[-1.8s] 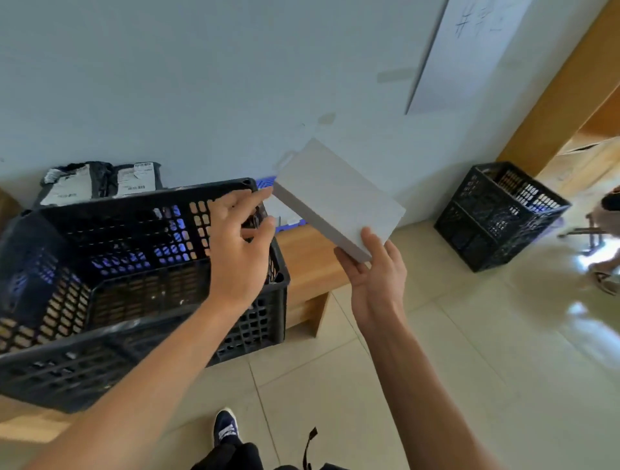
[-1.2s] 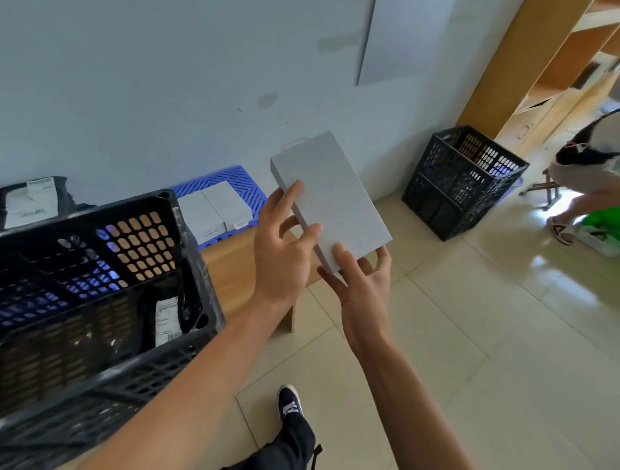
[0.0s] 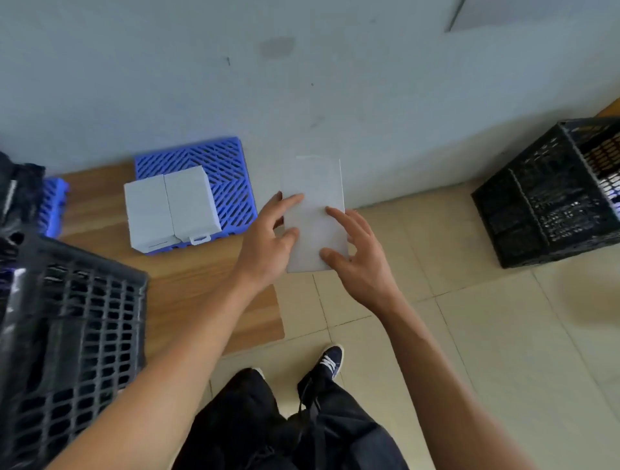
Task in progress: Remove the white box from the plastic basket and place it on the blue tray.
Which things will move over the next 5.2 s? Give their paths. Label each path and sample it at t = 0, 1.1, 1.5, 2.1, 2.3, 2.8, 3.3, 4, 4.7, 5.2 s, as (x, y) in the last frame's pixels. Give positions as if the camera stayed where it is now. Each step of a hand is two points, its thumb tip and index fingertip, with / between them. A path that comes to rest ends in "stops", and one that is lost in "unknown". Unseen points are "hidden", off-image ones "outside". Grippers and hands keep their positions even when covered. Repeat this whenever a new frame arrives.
white box: (314, 213) (237, 186) (234, 192) (235, 192) (233, 191) (230, 184) stops
left hand: (293, 228)/(301, 195) (205, 215)/(199, 193) (202, 225)/(194, 202) (201, 223)/(193, 202) (204, 229)/(199, 210) (193, 246)/(188, 233) (130, 299)/(112, 275) outside outside outside
right hand: (326, 252)/(328, 209) (243, 199)/(240, 174) (242, 204)/(236, 179) (234, 212)/(228, 195) (232, 222)/(223, 205) (230, 231)/(216, 217) (182, 270)/(157, 254) outside outside outside

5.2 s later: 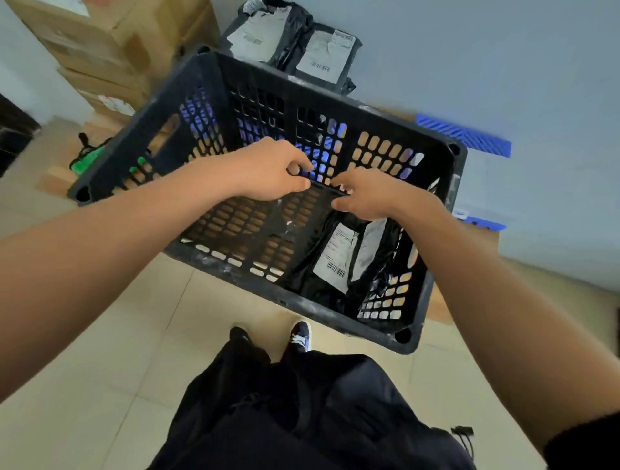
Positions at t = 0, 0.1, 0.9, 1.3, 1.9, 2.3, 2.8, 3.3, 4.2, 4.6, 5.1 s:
black mailer bag with white label: (373, 252) (373, 252) (369, 262) (365, 259) (351, 231) (340, 199) (302, 161) (307, 74) (317, 29) (316, 60) (315, 59)
left hand: (310, 181)/(312, 167) (318, 184)/(321, 173) (325, 228)/(333, 212) (328, 229)/(334, 216) (323, 214)/(329, 204) (327, 187)/(336, 155) (280, 150)/(301, 118) (273, 80)/(281, 24) (298, 32)/(310, 7) (298, 60)/(309, 43) (294, 55)/(302, 44)
right hand: (331, 200)/(332, 178) (338, 207)/(342, 187) (365, 227)/(372, 214) (374, 240)/(374, 210) (365, 226)/(376, 194) (354, 188)/(379, 161) (316, 148)/(337, 123) (335, 78)/(338, 37) (327, 31)/(335, 6) (323, 65)/(326, 40) (325, 66)/(330, 49)

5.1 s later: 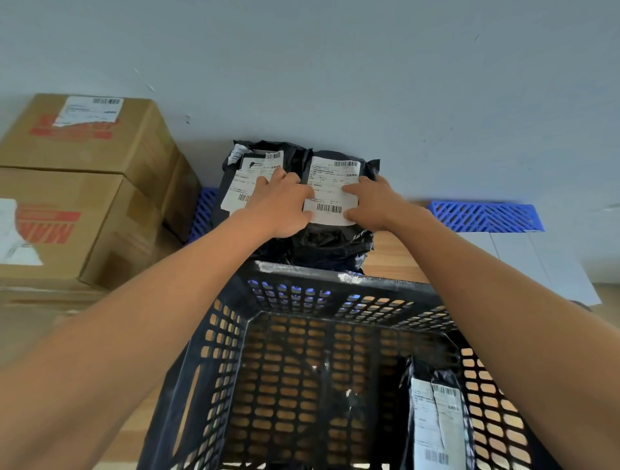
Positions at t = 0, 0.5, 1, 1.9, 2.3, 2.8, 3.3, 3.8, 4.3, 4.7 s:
black mailer bag with white label: (333, 204) (353, 187) stops
black mailer bag with white label: (435, 422) (435, 422) (435, 422) (420, 433) (413, 409) (430, 387) (437, 415) (314, 348) (215, 217) (236, 142)
left hand: (312, 211)/(313, 191) (358, 211)/(361, 195) (419, 382)/(418, 374) (418, 436)/(411, 392) (409, 432)/(401, 373) (423, 440)/(417, 357) outside/(443, 439) (272, 450)/(282, 374) (154, 278)/(165, 206) (215, 160)/(219, 124)
right hand: (348, 210)/(344, 185) (404, 238)/(392, 208) (459, 397)/(446, 371) (436, 446)/(441, 396) (431, 432)/(442, 379) (478, 436)/(494, 372) outside/(547, 413) (334, 421)/(374, 350) (236, 276)/(234, 208) (259, 177)/(253, 120)

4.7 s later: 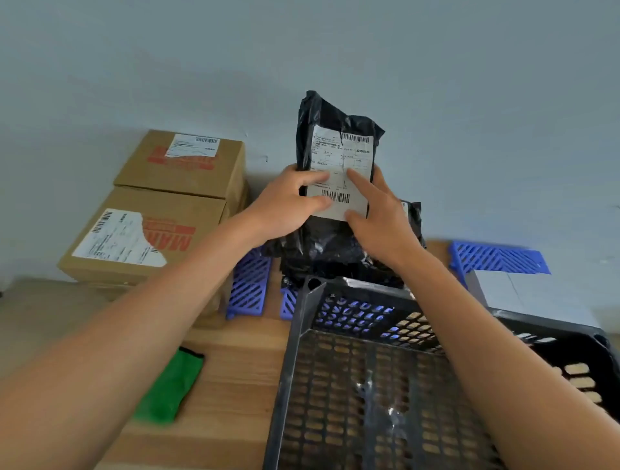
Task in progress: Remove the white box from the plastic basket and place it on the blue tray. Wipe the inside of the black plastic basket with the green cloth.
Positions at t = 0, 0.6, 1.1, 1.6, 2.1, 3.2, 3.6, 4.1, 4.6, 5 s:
black mailer bag with white label: (336, 184) (324, 214) (327, 219) (321, 219) stops
green cloth with black trim: (170, 388) (170, 388) (170, 388) (170, 388) (170, 388) (170, 388) (149, 397) (143, 419) (99, 421) (134, 458)
left hand: (331, 197)/(329, 171) (316, 235)/(313, 210) (321, 239)/(321, 217) (304, 235)/(305, 212) (205, 327)/(211, 297) (43, 469)/(70, 439) outside/(72, 461) outside outside/(12, 442) outside
right hand: (354, 212)/(353, 169) (338, 231)/(335, 211) (343, 236)/(337, 212) (322, 236)/(320, 217) (252, 330)/(250, 295) (130, 452)/(139, 396) (138, 442)/(146, 397) (133, 443)/(141, 417) (97, 436)/(92, 423) outside/(116, 468)

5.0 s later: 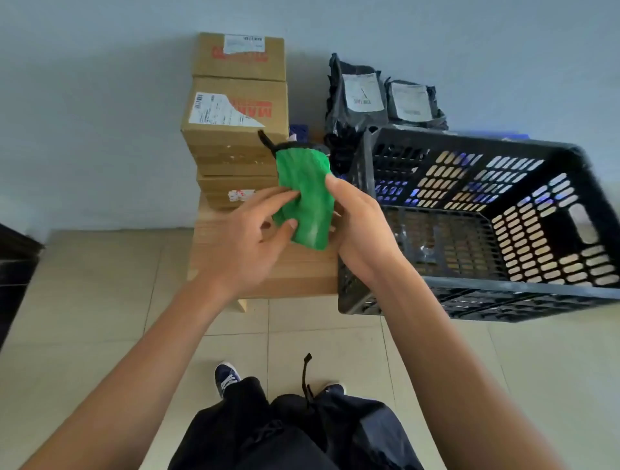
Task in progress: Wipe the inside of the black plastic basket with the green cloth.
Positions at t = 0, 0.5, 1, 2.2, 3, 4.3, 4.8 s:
green cloth with black trim: (305, 195) (425, 180) (423, 163) (392, 131) (409, 131) (467, 138) (551, 144)
left hand: (290, 220)/(294, 190) (409, 187)/(430, 166) (404, 153)/(417, 148) (369, 154)/(368, 137) (390, 154)/(385, 127) (448, 166)/(441, 133) (449, 164)/(443, 132)
right hand: (326, 181)/(306, 184) (447, 175)/(429, 167) (429, 153)/(423, 141) (410, 138)/(399, 125) (421, 140)/(411, 122) (465, 153)/(462, 130) (569, 159)/(551, 145)

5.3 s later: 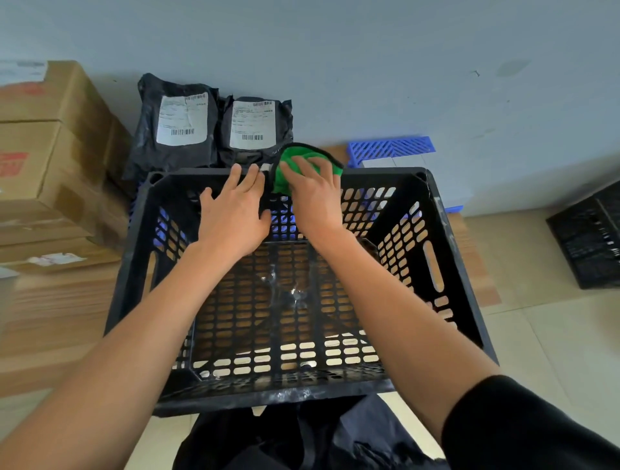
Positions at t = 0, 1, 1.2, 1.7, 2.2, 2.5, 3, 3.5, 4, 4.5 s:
green cloth with black trim: (302, 167) (421, 178) (425, 186) (445, 232) (443, 226) (428, 188) (445, 238) (467, 300) (464, 303) (488, 366)
left hand: (266, 209)/(257, 170) (367, 200)/(365, 163) (362, 202)/(365, 163) (358, 207)/(366, 164) (358, 209)/(366, 164) (354, 210)/(363, 165) (359, 211)/(366, 165) (361, 217)/(367, 172) (409, 395)/(392, 360) (376, 383)/(383, 369)
right hand: (300, 192)/(287, 164) (439, 187)/(429, 168) (438, 195)/(432, 178) (451, 243)/(443, 236) (448, 243)/(443, 217) (435, 207)/(432, 178) (453, 256)/(449, 228) (472, 319)/(476, 290) (477, 320)/(474, 291) (501, 373)/(488, 340)

